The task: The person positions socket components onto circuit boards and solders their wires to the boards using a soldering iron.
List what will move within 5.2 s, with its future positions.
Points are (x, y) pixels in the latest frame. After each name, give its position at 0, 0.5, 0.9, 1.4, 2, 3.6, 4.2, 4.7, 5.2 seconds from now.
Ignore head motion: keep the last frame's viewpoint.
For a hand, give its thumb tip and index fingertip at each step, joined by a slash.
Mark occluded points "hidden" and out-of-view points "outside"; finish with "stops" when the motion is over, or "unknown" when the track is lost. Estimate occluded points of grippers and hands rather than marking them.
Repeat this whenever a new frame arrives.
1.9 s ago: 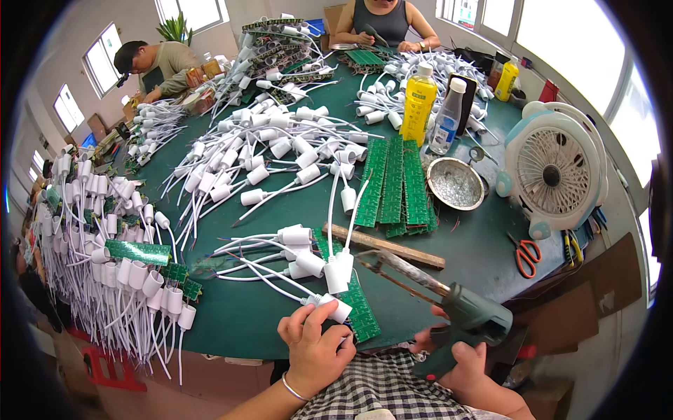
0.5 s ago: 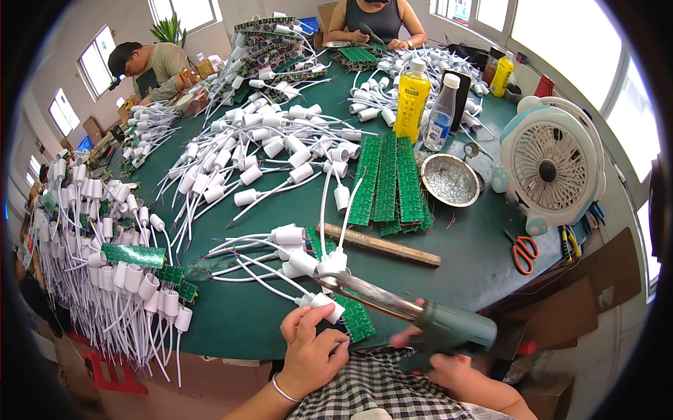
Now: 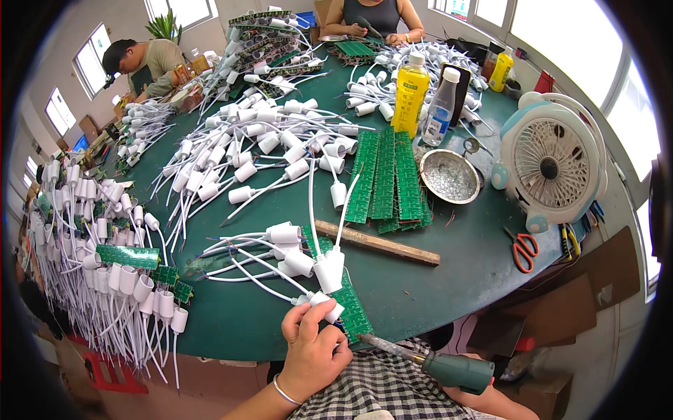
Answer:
dark green soldering gun: (450, 370) (443, 368) (499, 319) (509, 290) (503, 235) (500, 234) (502, 235) (504, 235) (508, 237)
green circuit board with attached sockets: (339, 286) (339, 286) (339, 286) (339, 286) (332, 290) (117, 257) (111, 255) stops
green circuit board strip: (362, 175) (362, 175) (362, 175) (362, 175) (362, 175) (362, 175) (352, 153) (261, 263) (318, 290)
left hand: (339, 344)/(338, 342) (339, 345)/(338, 343) (337, 345)/(337, 343) (337, 346)/(335, 343) (324, 344)/(326, 340) (137, 257)/(126, 238) (352, 171)/(340, 152) (260, 258)/(260, 239) (327, 299)/(300, 253)
right hand: (440, 387)/(437, 371) (436, 386)/(433, 373) (492, 345)/(479, 322) (505, 314)/(493, 289) (504, 249)/(491, 234) (501, 249)/(490, 233) (502, 252)/(487, 241) (506, 252)/(488, 240) (507, 251)/(494, 233)

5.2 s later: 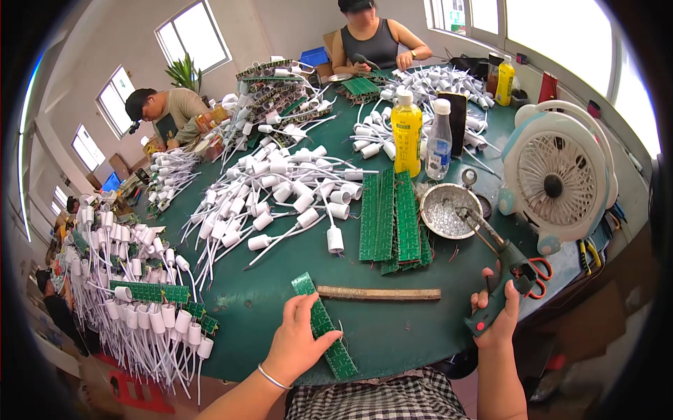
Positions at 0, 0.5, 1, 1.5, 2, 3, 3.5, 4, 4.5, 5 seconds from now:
dark green soldering gun: (513, 265) (510, 265) (512, 264) (510, 263) (500, 244) (407, 273) (390, 306) (384, 308) (397, 293) (403, 295)
green circuit board strip: (324, 325) (331, 336) (330, 328) (346, 322) (339, 318) stops
wooden stick: (379, 294) (385, 292) (375, 307) (393, 305) (379, 310) stops
white socket with wire: hidden hidden hidden hidden (270, 225) (289, 286) stops
left hand: (333, 334)/(308, 294) (347, 297)/(352, 282) (342, 322)/(343, 304) (364, 320)/(366, 299) (278, 230)/(268, 218) (305, 294)/(303, 289) (304, 293)/(303, 288) (305, 293)/(302, 288) (304, 293)/(302, 288) (304, 299)/(302, 291)
right hand: (511, 279)/(499, 262) (508, 279)/(498, 263) (512, 280)/(503, 266) (510, 281)/(498, 269) (505, 265)/(502, 244) (402, 298)/(393, 287) (387, 325)/(379, 310) (379, 326)/(376, 315) (391, 315)/(384, 301) (397, 318)/(388, 303)

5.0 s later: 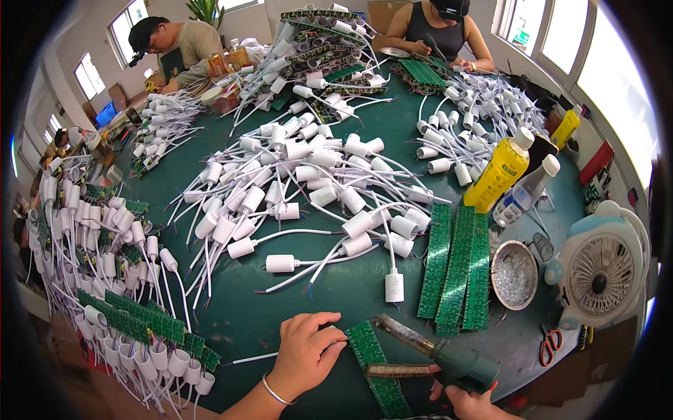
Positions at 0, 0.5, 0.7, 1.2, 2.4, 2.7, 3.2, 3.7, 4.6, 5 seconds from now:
dark green soldering gun: (456, 362) (438, 375) (434, 376) (445, 372) (519, 353) (518, 353) (478, 357) (450, 377) (432, 383) (468, 365)
white socket with wire: (324, 338) (324, 336) (324, 337) (325, 336) hidden hidden (327, 317) stops
white socket with wire: (394, 287) (394, 287) (394, 287) (394, 287) (394, 287) (414, 295) (328, 349) stops
left hand: (340, 346)/(340, 339) (339, 343)/(339, 339) (339, 342)/(339, 339) (340, 340)/(338, 338) (355, 297)/(384, 286) (396, 300)/(423, 290) (338, 354)/(339, 345) (343, 351)/(343, 346) unknown
right hand: (446, 384)/(438, 367) (431, 392)/(429, 373) (429, 393)/(428, 372) (437, 389)/(436, 372) (501, 378)/(502, 355) (505, 377)/(497, 356) (467, 387)/(462, 360) (441, 398)/(437, 375) (432, 398)/(432, 378) (459, 387)/(449, 373)

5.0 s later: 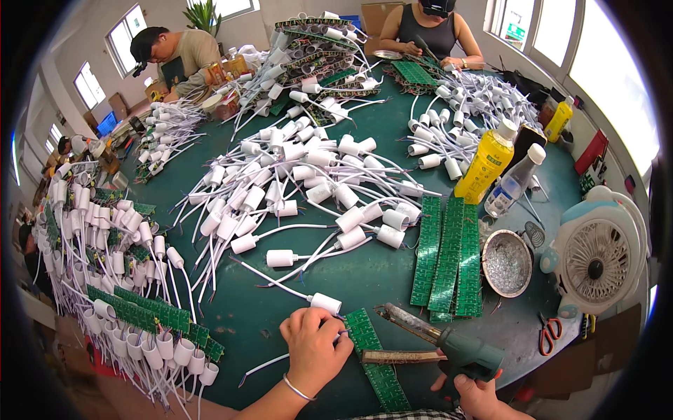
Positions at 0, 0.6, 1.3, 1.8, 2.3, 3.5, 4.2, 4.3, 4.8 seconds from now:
dark green soldering gun: (463, 352) (455, 364) (447, 368) (441, 371) (432, 370) (481, 360) (501, 329) stops
wooden stick: (421, 356) (421, 356) (421, 356) (421, 356) (421, 356) (421, 356) (427, 355) (428, 355) (419, 330)
white socket with wire: (280, 257) (280, 257) (280, 257) (280, 257) (280, 257) (272, 251) (365, 358) (369, 360) (361, 349)
left hand: (343, 337)/(341, 333) (342, 340)/(339, 331) (341, 343)/(340, 338) (342, 340)/(341, 337) (343, 340)/(341, 337) (272, 262)/(271, 240) (362, 365)/(378, 340) (362, 364)/(379, 342) (368, 356)/(370, 333)
right hand: (454, 373)/(445, 360) (447, 387)/(442, 369) (439, 387)/(437, 369) (436, 387)/(434, 374) (431, 387)/(430, 370) (470, 382)/(474, 353) (492, 353)/(487, 336) stops

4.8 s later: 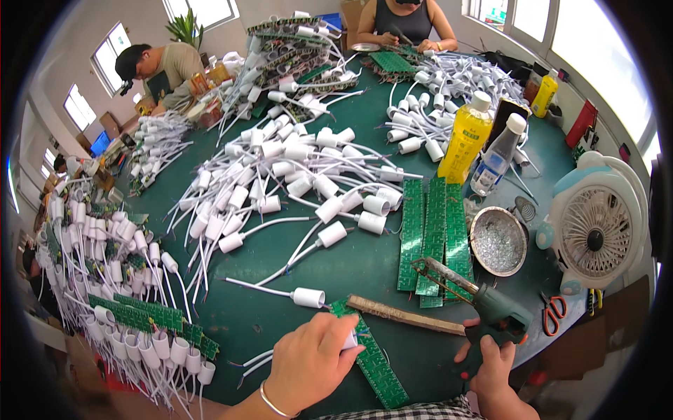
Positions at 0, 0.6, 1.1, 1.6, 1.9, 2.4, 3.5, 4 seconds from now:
dark green soldering gun: (494, 311) (468, 353) (449, 360) (443, 362) (441, 360) (434, 362) (447, 358) (436, 365)
white socket with wire: (346, 338) (321, 349) (320, 341) stops
left hand: (355, 346)/(353, 321) (333, 352)/(330, 344) (335, 345)/(334, 338) (336, 344)/(332, 335) (336, 337)/(333, 331) (336, 337)/(333, 331) (336, 344)/(336, 338) (335, 340)/(334, 338)
right hand: (486, 337)/(482, 317) (459, 378)/(459, 348) (441, 381)/(435, 374) (438, 381)/(432, 372) (437, 382)/(430, 375) (430, 381)/(426, 375) (439, 380)/(437, 374) (433, 384)/(431, 379)

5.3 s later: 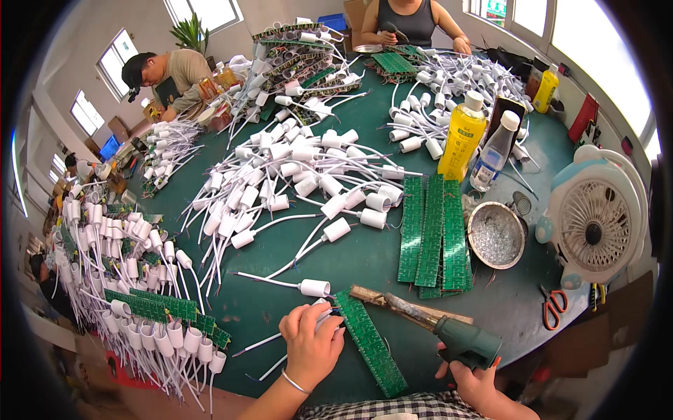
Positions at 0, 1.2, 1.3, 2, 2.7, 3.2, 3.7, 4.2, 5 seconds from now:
dark green soldering gun: (463, 340) (497, 328) (512, 320) (546, 291) (540, 298) (520, 313) (457, 354) (444, 363) (444, 363)
white socket with wire: (324, 321) (326, 322) (326, 323) (327, 322) (339, 298) stops
white socket with wire: (336, 229) (336, 229) (336, 229) (336, 229) (330, 226) (290, 316) (332, 340) stops
left hand: (339, 333)/(339, 322) (337, 327)/(336, 325) (337, 326)/(336, 325) (322, 330)/(325, 318) (332, 237)/(330, 213) (297, 319)/(294, 307) (344, 340)/(342, 337) stops
right hand: (455, 365)/(451, 341) (480, 352)/(484, 327) (494, 347)/(500, 322) (533, 313)/(540, 292) (529, 320)/(530, 303) (505, 337)/(512, 311) (453, 376)/(449, 351) (436, 379)/(437, 372) (436, 378)/(437, 367)

